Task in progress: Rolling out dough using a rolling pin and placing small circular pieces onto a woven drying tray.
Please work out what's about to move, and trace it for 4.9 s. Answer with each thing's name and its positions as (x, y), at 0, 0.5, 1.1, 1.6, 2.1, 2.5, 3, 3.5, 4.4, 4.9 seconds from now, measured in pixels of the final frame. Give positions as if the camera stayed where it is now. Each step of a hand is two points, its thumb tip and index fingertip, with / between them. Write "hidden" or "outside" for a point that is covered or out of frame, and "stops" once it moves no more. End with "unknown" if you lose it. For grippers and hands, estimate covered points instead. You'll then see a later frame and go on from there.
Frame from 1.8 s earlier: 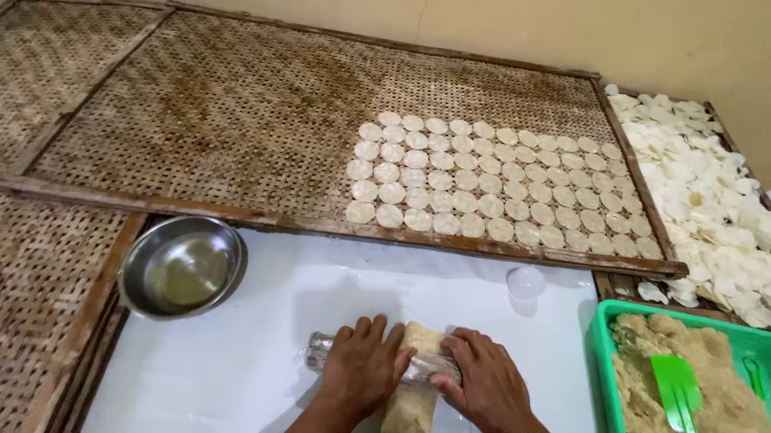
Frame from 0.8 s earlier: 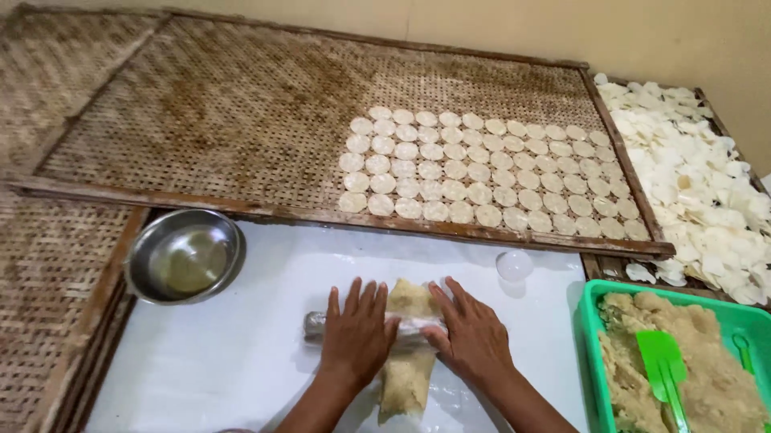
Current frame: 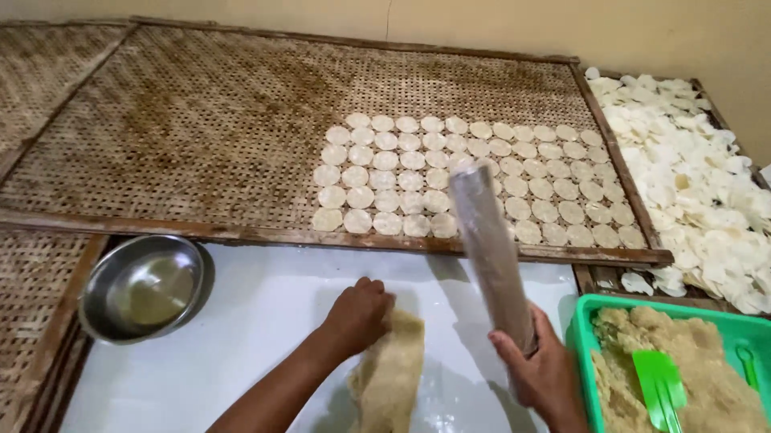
plastic-wrapped wooden rolling pin: (496, 274) (448, 303) (385, 401) (381, 376) (380, 330) (380, 349) (388, 352) (390, 327) (389, 389) (386, 365)
flattened sheet of dough: (390, 374) (398, 404) (388, 416) (382, 400) (380, 378) (380, 400) (386, 403) (388, 376) (389, 385) (383, 380)
left hand: (377, 325)/(379, 315) (376, 416)/(396, 396) (362, 397)/(359, 357) (357, 359)/(357, 316) (357, 281)/(360, 238) (381, 331)/(393, 302) (346, 297)/(366, 289) (373, 316)/(367, 271) (346, 405)/(351, 366) (361, 373)/(363, 317)
right hand: (495, 335)/(518, 304) (468, 379)/(486, 331) outside/(419, 385) (412, 371)/(413, 331) (413, 299)/(413, 278) (400, 361)/(389, 324) (412, 350)/(411, 299) (424, 317)/(423, 285) (429, 423)/(426, 370) (419, 367)/(418, 331)

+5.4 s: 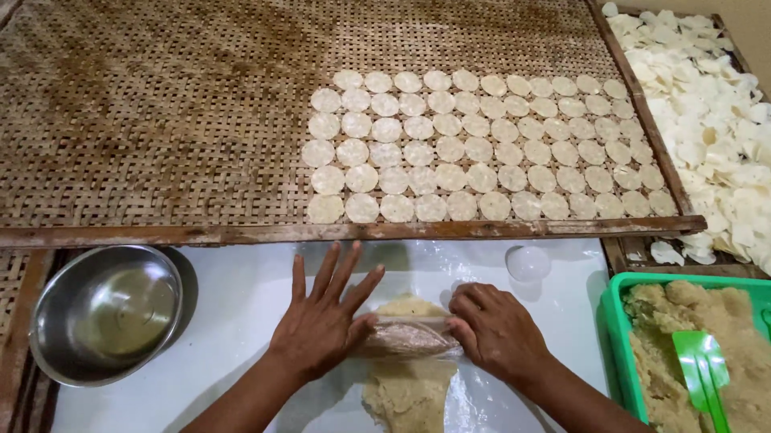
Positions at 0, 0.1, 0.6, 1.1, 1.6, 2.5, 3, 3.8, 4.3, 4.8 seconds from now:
plastic-wrapped wooden rolling pin: (408, 337) (411, 332) (409, 304) (411, 309) (417, 345) (415, 366) stops
flattened sheet of dough: (410, 373) (410, 370) (416, 362) (415, 369) (421, 386) (416, 398) (411, 382) stops
left hand: (381, 320)/(382, 268) (377, 307)/(381, 257) (362, 252)/(379, 214) (372, 274)/(370, 226) (381, 337)/(365, 295) (386, 387)/(368, 336) stops
right hand: (449, 321)/(456, 314) (448, 313)/(457, 309) (450, 271)/(467, 275) (450, 276)/(447, 254) (458, 329)/(459, 292) (449, 310)/(425, 298) (423, 289)/(417, 283) (477, 281)/(482, 287) (424, 289)/(424, 288) (424, 278)/(423, 274)

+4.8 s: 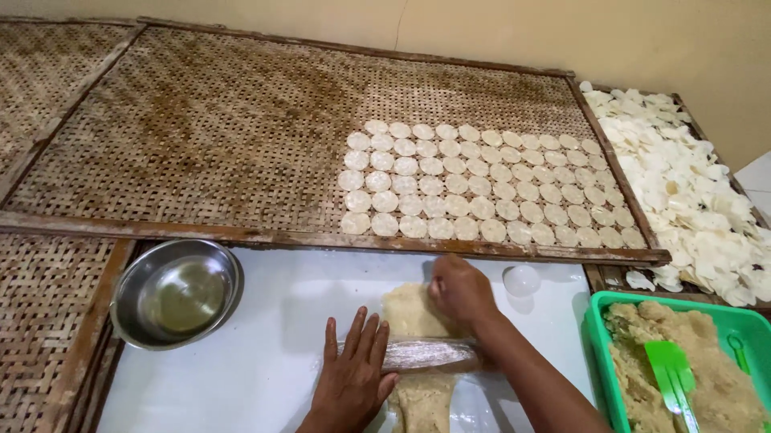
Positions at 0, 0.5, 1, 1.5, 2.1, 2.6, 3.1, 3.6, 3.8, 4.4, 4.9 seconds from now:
plastic-wrapped wooden rolling pin: (424, 356) (429, 342) (426, 293) (426, 300) (434, 303) (532, 235) (522, 242) (431, 376) (426, 367) (422, 327) (423, 298)
flattened sheet of dough: (422, 369) (425, 354) (424, 326) (424, 333) (425, 354) (416, 352) (417, 369) (423, 368) (422, 366) (419, 356) (421, 346)
left hand: (399, 377)/(385, 325) (409, 357)/(398, 301) (397, 252)/(406, 218) (405, 274)/(401, 229) (347, 297)/(351, 270) (389, 297)/(417, 257) (405, 347)/(411, 344) (389, 356)/(384, 313) (389, 354)/(387, 312) (387, 289)/(392, 245) (384, 233)/(396, 202)
right hand: (432, 283)/(431, 280) (454, 355)/(453, 315) (457, 258)/(463, 249) (456, 272)/(465, 235) (485, 346)/(491, 305) (531, 307)/(547, 285) (531, 315)/(547, 290) (460, 406)/(462, 359) (459, 394)/(470, 350) (470, 306)/(469, 313) (462, 257)/(473, 265)

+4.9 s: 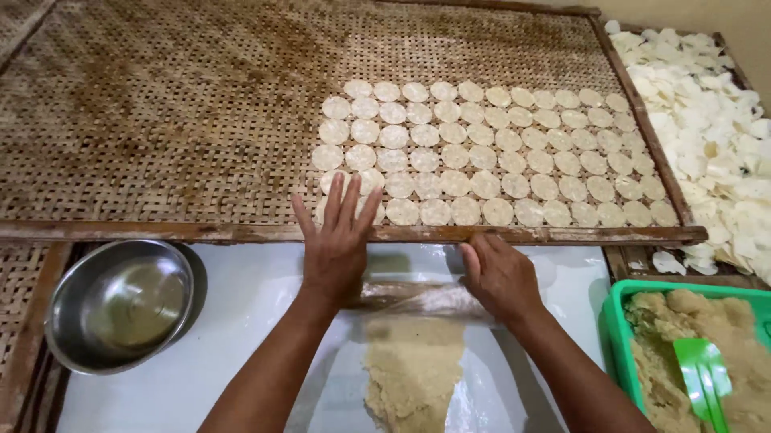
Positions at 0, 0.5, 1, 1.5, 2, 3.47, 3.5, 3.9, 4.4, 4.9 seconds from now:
plastic-wrapped wooden rolling pin: (416, 300) (412, 333) (412, 346) (413, 360) (409, 380) (410, 341) (410, 344) (413, 377) (414, 323) (414, 279)
flattened sheet of dough: (413, 355) (412, 370) (414, 374) (416, 377) (419, 378) (413, 374) (413, 376) (414, 372) (413, 377) (415, 349)
left hand: (368, 224)/(380, 189) (377, 292)/(366, 246) (377, 319)/(358, 279) (376, 349)/(357, 311) (372, 377)/(353, 338) (377, 317)/(361, 270) (378, 325)/(360, 279) (365, 398)/(366, 355) (384, 340)/(371, 289) (389, 247)/(376, 199)
right hand: (461, 249)/(474, 257) (454, 301)/(449, 274) (464, 319)/(459, 292) (471, 348)/(468, 310) (470, 376)/(476, 334) (451, 317)/(455, 273) (455, 324)/(458, 280) (465, 395)/(455, 353) (456, 331)/(460, 288) (449, 245)/(457, 200)

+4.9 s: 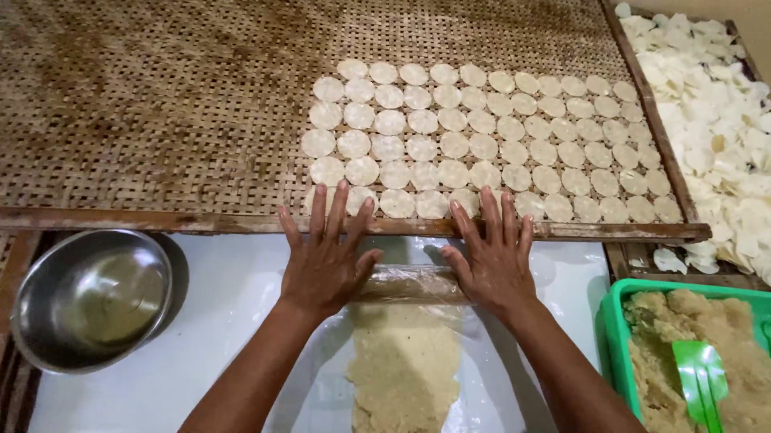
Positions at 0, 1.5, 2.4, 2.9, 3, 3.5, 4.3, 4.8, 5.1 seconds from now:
plastic-wrapped wooden rolling pin: (407, 285) (404, 346) (401, 377) (400, 398) (400, 397) (402, 401) (403, 404) (401, 360) (387, 336)
flattened sheet of dough: (406, 358) (405, 386) (405, 395) (406, 393) (407, 391) (409, 394) (408, 389) (405, 391) (400, 393)
left hand: (381, 252)/(369, 202) (380, 332)/(367, 283) (369, 346)/(353, 304) (369, 378)/(354, 325) (367, 378)/(358, 325) (367, 379)/(365, 327) (367, 383)/(349, 339) (362, 318)/(354, 273) (352, 265)/(342, 225)
right hand: (444, 250)/(454, 203) (460, 327)/(463, 287) (460, 341)/(448, 298) (462, 359)/(450, 316) (463, 358)/(451, 314) (462, 360)/(450, 317) (468, 375)/(456, 330) (451, 316)/(447, 280) (442, 279)/(446, 244)

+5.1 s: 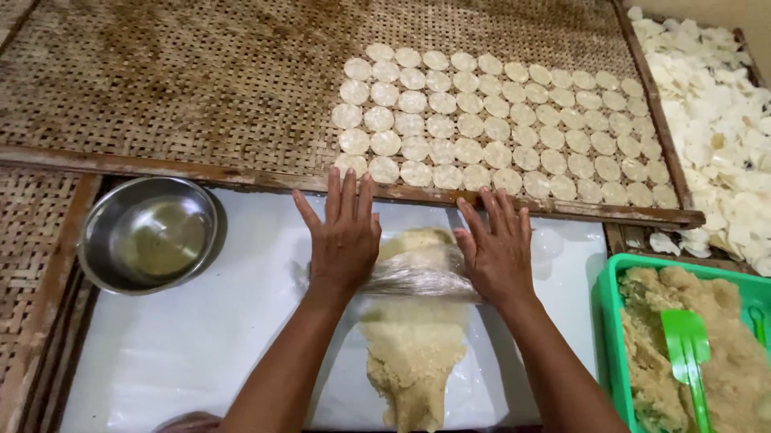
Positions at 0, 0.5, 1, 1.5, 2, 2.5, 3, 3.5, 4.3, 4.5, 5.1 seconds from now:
plastic-wrapped wooden rolling pin: (404, 279) (419, 340) (417, 290) (420, 247) (424, 217) (423, 226) (417, 291) (430, 331) (436, 356) (453, 360) (435, 357)
flattened sheet of dough: (413, 328) (422, 336) (417, 321) (416, 304) (423, 285) (423, 299) (421, 327) (428, 306) (426, 318) stops
left hand: (375, 213)/(369, 175) (365, 354)/(385, 314) (393, 302)/(387, 243) (395, 221)/(393, 177) (396, 175)/(395, 133) (403, 193)/(400, 147) (381, 303)/(379, 271) (395, 338)/(404, 315) (402, 339)/(406, 336) (400, 336)/(407, 340) (408, 336)/(411, 335)
right hand: (456, 232)/(461, 201) (458, 363)/(457, 311) (452, 298)/(457, 253) (457, 227)/(458, 188) (456, 184)/(460, 146) (455, 194)/(461, 155) (456, 313)/(461, 265) (453, 239)/(428, 215) (436, 296)/(420, 275) (468, 266)/(457, 255) (400, 229)/(399, 225)

